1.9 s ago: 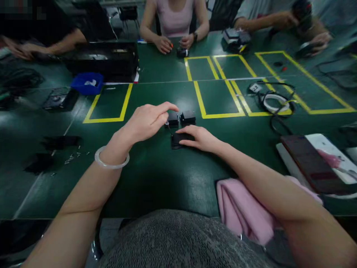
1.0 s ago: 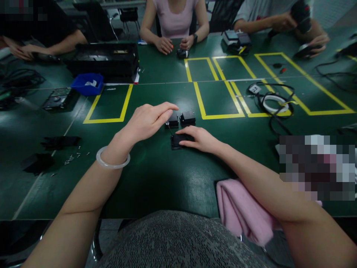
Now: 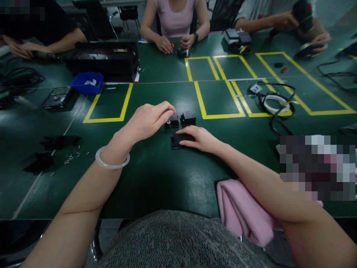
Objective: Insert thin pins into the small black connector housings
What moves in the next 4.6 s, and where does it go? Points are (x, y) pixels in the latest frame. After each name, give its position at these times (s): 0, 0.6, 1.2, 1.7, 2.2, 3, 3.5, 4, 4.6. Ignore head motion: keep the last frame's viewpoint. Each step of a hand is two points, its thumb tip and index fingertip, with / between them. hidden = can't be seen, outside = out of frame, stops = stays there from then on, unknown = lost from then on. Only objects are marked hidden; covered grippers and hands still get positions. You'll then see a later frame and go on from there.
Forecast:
left hand: (170, 112)/(173, 113) (170, 110)/(172, 114) (167, 109)/(166, 117) (168, 110)/(170, 115) (170, 110)/(170, 116) (170, 110)/(171, 113) (170, 109)/(173, 110) (167, 109)/(171, 110) (169, 110)/(171, 114)

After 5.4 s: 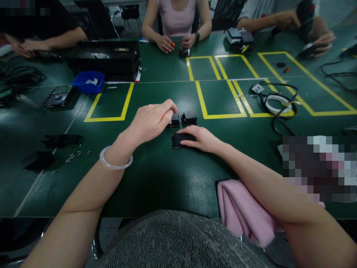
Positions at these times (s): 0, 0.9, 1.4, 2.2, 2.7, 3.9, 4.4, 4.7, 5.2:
left hand: (169, 110)/(174, 113) (168, 110)/(172, 111) (174, 111)/(169, 118) (172, 110)/(172, 117) (166, 110)/(175, 108) (167, 109)/(174, 102) (167, 111)/(171, 113) (168, 110)/(171, 110) (170, 111)/(170, 115)

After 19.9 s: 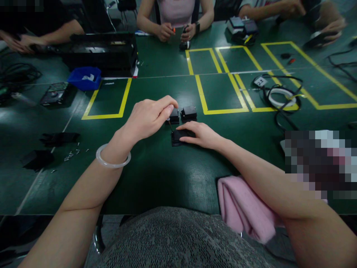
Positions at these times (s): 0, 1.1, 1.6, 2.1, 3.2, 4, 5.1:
left hand: (170, 106)/(175, 108) (171, 105)/(174, 106) (168, 108)/(176, 107) (171, 105)/(174, 105) (169, 106)/(174, 102) (168, 105)/(174, 104) (168, 107)/(177, 100)

